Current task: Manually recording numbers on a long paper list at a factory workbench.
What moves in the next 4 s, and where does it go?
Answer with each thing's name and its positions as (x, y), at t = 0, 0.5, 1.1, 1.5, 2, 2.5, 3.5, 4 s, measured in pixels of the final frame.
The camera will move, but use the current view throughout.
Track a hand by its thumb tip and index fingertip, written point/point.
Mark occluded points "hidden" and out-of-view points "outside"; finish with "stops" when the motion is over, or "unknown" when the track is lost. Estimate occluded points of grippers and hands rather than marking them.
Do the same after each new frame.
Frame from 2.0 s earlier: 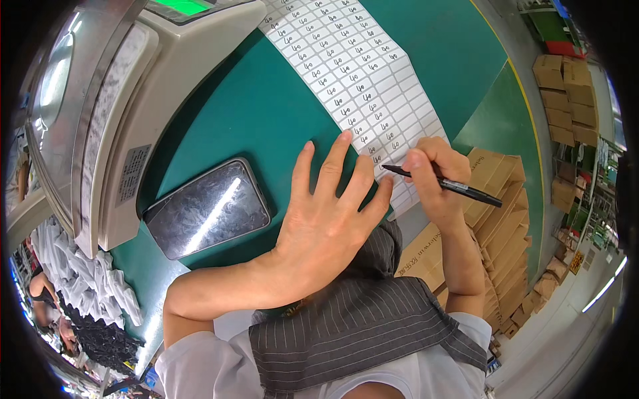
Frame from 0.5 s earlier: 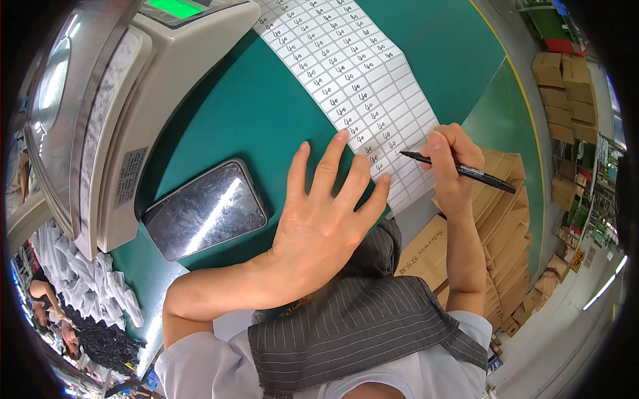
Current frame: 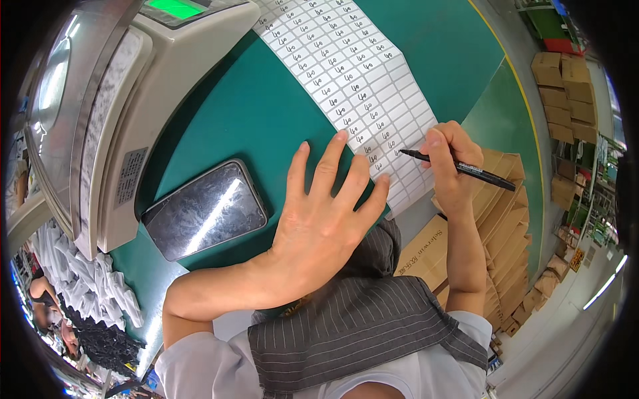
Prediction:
black marker pen: (458, 169) (448, 181) (448, 181) (448, 181) (501, 163) (405, 7) outside outside
long white gridded label sheet: (335, 60) (335, 60) (335, 60) (335, 60) (335, 60) (335, 60) (314, 44) (306, 33)
right hand: (427, 130)/(428, 150) (412, 144)/(418, 163) unknown

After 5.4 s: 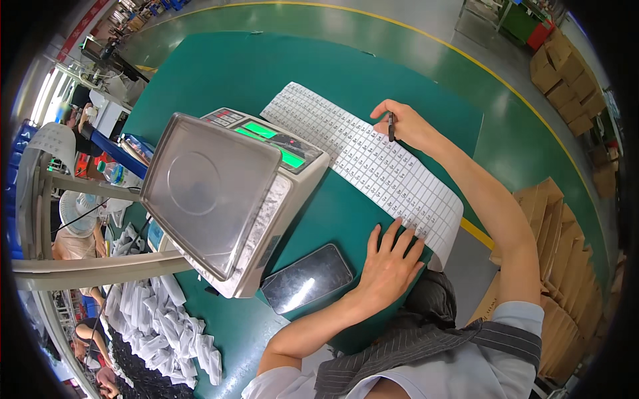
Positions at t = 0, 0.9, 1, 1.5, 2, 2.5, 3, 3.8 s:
black marker pen: (391, 126) (421, 96) (446, 148) (451, 211) (427, 183) (434, 189) stops
long white gridded label sheet: (367, 160) (351, 144) stops
left hand: (418, 262)/(422, 238) (416, 249)/(420, 219) (412, 248)/(417, 219) (416, 266)/(423, 236) (411, 251)/(413, 221) (410, 249)/(414, 224) stops
right hand: (375, 125)/(377, 119) (403, 81)/(408, 72) (428, 126)/(431, 111) (436, 197)/(434, 179) (401, 185)/(394, 173) (400, 186)/(411, 191) stops

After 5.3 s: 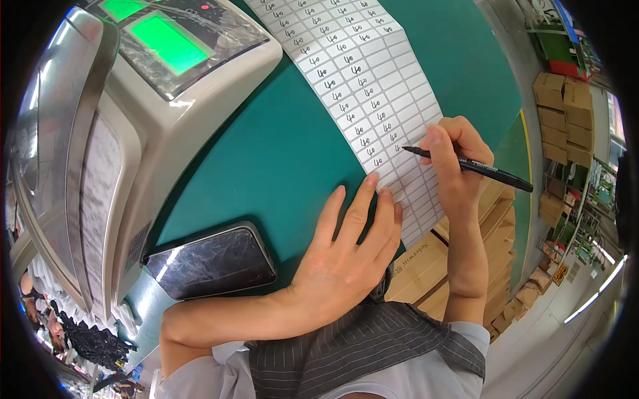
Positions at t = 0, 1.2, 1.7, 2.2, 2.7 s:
black marker pen: (468, 166) (447, 190) (453, 191) (469, 182) (464, 177)
right hand: (425, 123)/(430, 143) (396, 158)/(409, 168) (402, 155)/(413, 169) (426, 142)/(429, 160) (425, 136)/(427, 151)

